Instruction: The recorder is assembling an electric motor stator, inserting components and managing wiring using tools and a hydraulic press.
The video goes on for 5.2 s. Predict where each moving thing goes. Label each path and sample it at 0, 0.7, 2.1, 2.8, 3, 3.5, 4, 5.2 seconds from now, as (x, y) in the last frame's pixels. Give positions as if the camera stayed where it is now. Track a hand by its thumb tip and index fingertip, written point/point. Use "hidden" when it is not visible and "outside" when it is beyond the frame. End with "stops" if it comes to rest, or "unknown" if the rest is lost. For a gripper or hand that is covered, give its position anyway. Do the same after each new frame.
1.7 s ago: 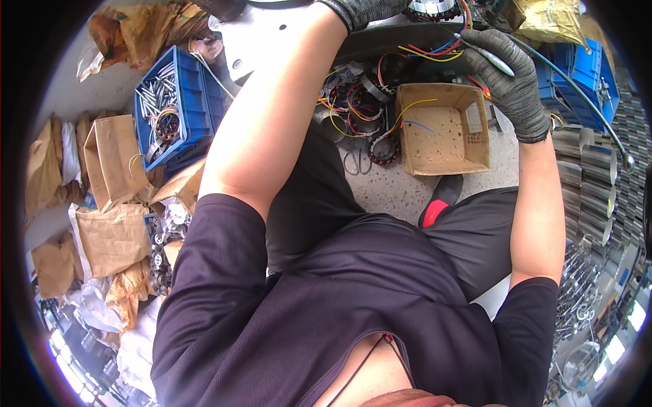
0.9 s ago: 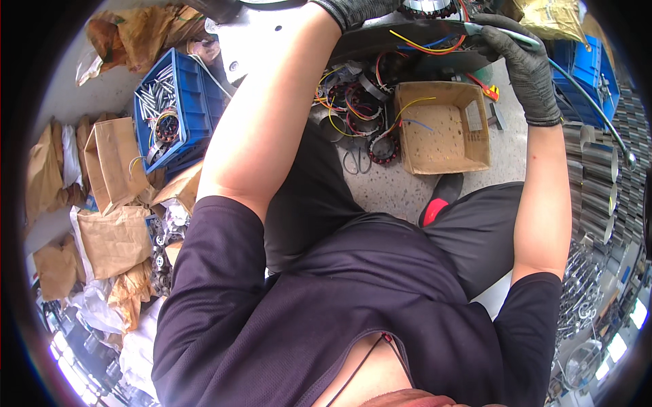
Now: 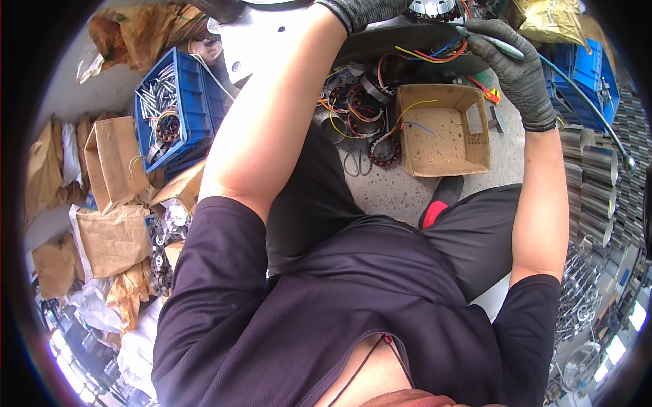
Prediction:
motor stator with colored wires: (434, 9) (430, 8) (427, 5) (422, 1) (415, 0) outside outside (424, 1)
utility knife with pale handle: (491, 42) (465, 51) (487, 39) (487, 39) (489, 33) (481, 33) (454, 67) (480, 43)
left hand: outside outside outside outside outside outside outside (440, 6)/outside
right hand: (475, 45)/(467, 26) (446, 61)/(443, 56) (482, 44)/(467, 25) (490, 41)/(476, 27) (487, 33)/(476, 22) (471, 31)/(464, 22) (446, 71)/(442, 61) (467, 44)/(462, 28)

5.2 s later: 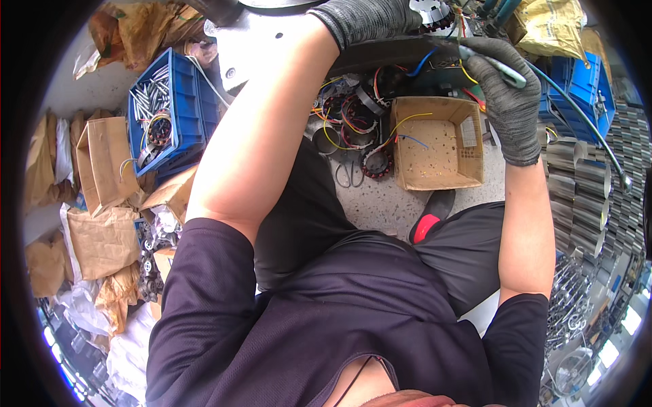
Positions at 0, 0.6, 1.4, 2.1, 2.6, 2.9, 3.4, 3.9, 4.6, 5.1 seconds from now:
motor stator with colored wires: (430, 14) (427, 34) (415, 31) (419, 16) (427, 6) (422, 5) (431, 1) outside (435, 5) (437, 3)
utility knife with pale handle: (484, 60) hidden hidden (448, 75) (505, 57) (513, 61) (512, 92) (535, 68) (531, 65) (529, 63)
left hand: (446, 20)/outside (402, 21)/outside (406, 31)/outside (405, 16)/outside outside outside (409, 4)/outside outside (400, 2)/outside (406, 1)/outside
right hand: (471, 61)/(467, 44) (461, 17)/(462, 14) (449, 12)/(451, 13) (432, 82)/(427, 71) (507, 58)/(503, 45) (518, 67)/(514, 50) (496, 92)/(492, 77) (542, 71)/(539, 59) (527, 68)/(529, 56) (524, 66)/(527, 55)

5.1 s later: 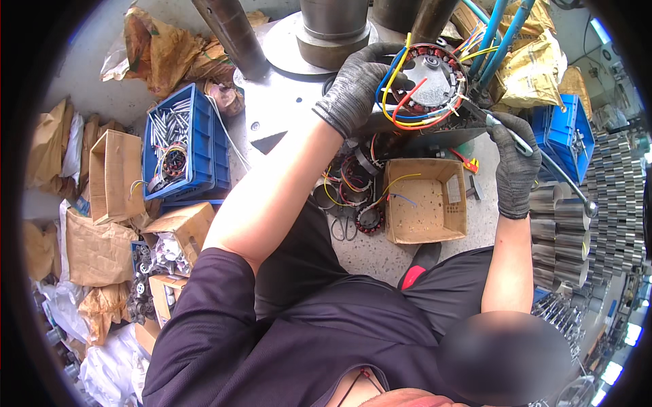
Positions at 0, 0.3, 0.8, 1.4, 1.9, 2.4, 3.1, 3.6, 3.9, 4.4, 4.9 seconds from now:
motor stator with colored wires: (427, 81) (422, 73) (440, 74) (455, 75) (452, 78) (435, 85) (423, 72) (347, 53) (344, 51) (388, 68) (418, 95)
utility knife with pale handle: (499, 125) (497, 125) (485, 118) (497, 121) (480, 137) (464, 153) (471, 116) (463, 91) (423, 77) stops
gray metal end plate: (429, 83) (427, 75) (438, 74) (447, 74) (444, 79) (437, 83) hidden hidden hidden (416, 78) (451, 103)
left hand: (403, 81)/(407, 53) (401, 79)/(399, 48) (432, 119)/(430, 88) (454, 123)/(420, 42) (430, 108)/(421, 48) (421, 88)/(404, 57) (386, 67)/(399, 70) (344, 47)/(371, 46) (350, 56)/(369, 58) (393, 89)/(399, 87) (413, 106)/(424, 108)
right hand: (494, 129)/(497, 119) (494, 128)/(497, 119) (462, 109)/(466, 85) (473, 113)/(478, 92) (475, 110)/(471, 96) (472, 113)/(467, 95) (445, 123)/(446, 98) (451, 85)/(458, 77) (402, 105)/(408, 87) (411, 95)/(433, 76) (451, 121)/(462, 108)

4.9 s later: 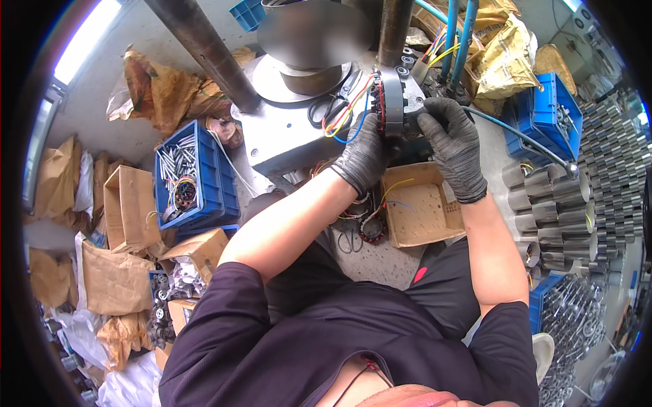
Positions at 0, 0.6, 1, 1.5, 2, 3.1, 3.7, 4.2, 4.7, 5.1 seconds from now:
motor stator with colored wires: (390, 105) (416, 116) (436, 145) (470, 119) (445, 134) (453, 130) (447, 129) (458, 128) (480, 138) (469, 132)
left hand: (387, 115)/(397, 116) (403, 112)/(398, 99) (425, 123)/(433, 89) (419, 121)/(426, 116) (436, 136)/(444, 115) (429, 126)/(414, 111) (431, 114)/(421, 112) (404, 109)/(403, 110) (427, 153)/(445, 120) (428, 159)/(440, 123)
right hand: (416, 120)/(424, 107) (442, 142)/(443, 131) (468, 122)/(429, 127) (489, 132)/(464, 110) (465, 129)/(439, 119) (470, 132)/(454, 115) (438, 147)/(441, 124) (492, 127)/(465, 106) (508, 128)/(471, 111) (495, 114)/(454, 96)

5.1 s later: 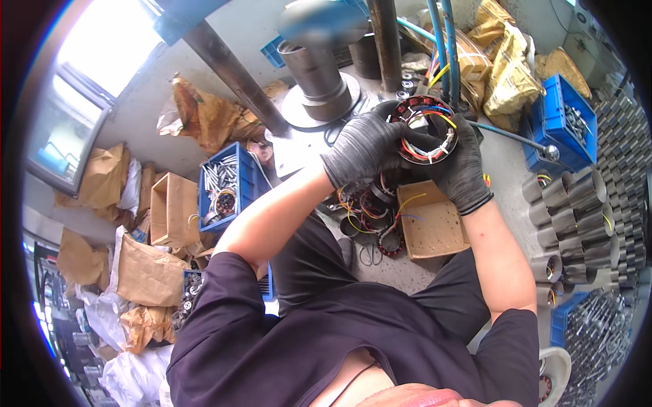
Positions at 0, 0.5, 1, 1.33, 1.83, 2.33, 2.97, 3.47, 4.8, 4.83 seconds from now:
motor stator with colored wires: (423, 129) (303, 25) (303, 31) (305, 33) (301, 30) (301, 34) (300, 34) hidden hidden hidden
left hand: (408, 162)/(415, 130) (307, 44)/(296, 34) (302, 47)/(292, 42) (313, 49)/(295, 41) (308, 49)/(292, 42) (309, 46)/(294, 36) (340, 64)/(330, 46) (398, 243)/(396, 231) (305, 181)/(298, 178) (287, 190)/(282, 189)
right hand: (458, 114)/(425, 106) (453, 103)/(429, 108) (445, 105)/(426, 110) (434, 107)/(420, 113) (428, 108)/(415, 114) (422, 111)/(410, 116) (406, 137)/(409, 127) (383, 136)/(389, 119) (427, 176)/(422, 169) (429, 175)/(422, 168)

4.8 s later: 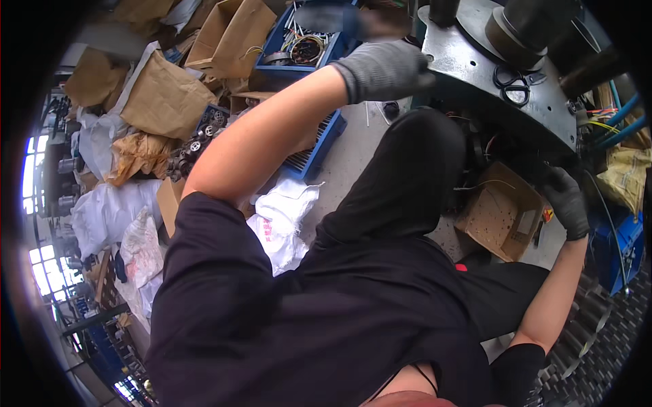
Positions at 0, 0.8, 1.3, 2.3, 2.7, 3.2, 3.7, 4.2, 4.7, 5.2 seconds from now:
white woven sack with red print: (282, 224) (253, 271) (271, 255) (270, 265) (259, 263) (247, 270) (252, 253) (248, 274) hidden hidden
gray plastic-wrapped package: hidden hidden hidden hidden hidden hidden hidden (279, 203) (558, 135) (540, 210)
left hand: (427, 87)/(415, 81) (206, 276)/(206, 280) (242, 277)/(245, 281) (204, 272)/(199, 272) (276, 263)/(278, 260) (263, 253)/(260, 249) (270, 267)/(275, 263) (266, 213)/(257, 179) (554, 135)/(555, 81) (525, 203)/(528, 182)
right hand: (545, 187)/(545, 176) (548, 209)/(545, 202) (553, 206)/(550, 200) (555, 212)/(552, 206) (551, 213)/(548, 208) (553, 212)/(550, 207) (555, 218)/(552, 213) (554, 206)/(552, 199) (575, 187)/(575, 150) (554, 221)/(558, 214)

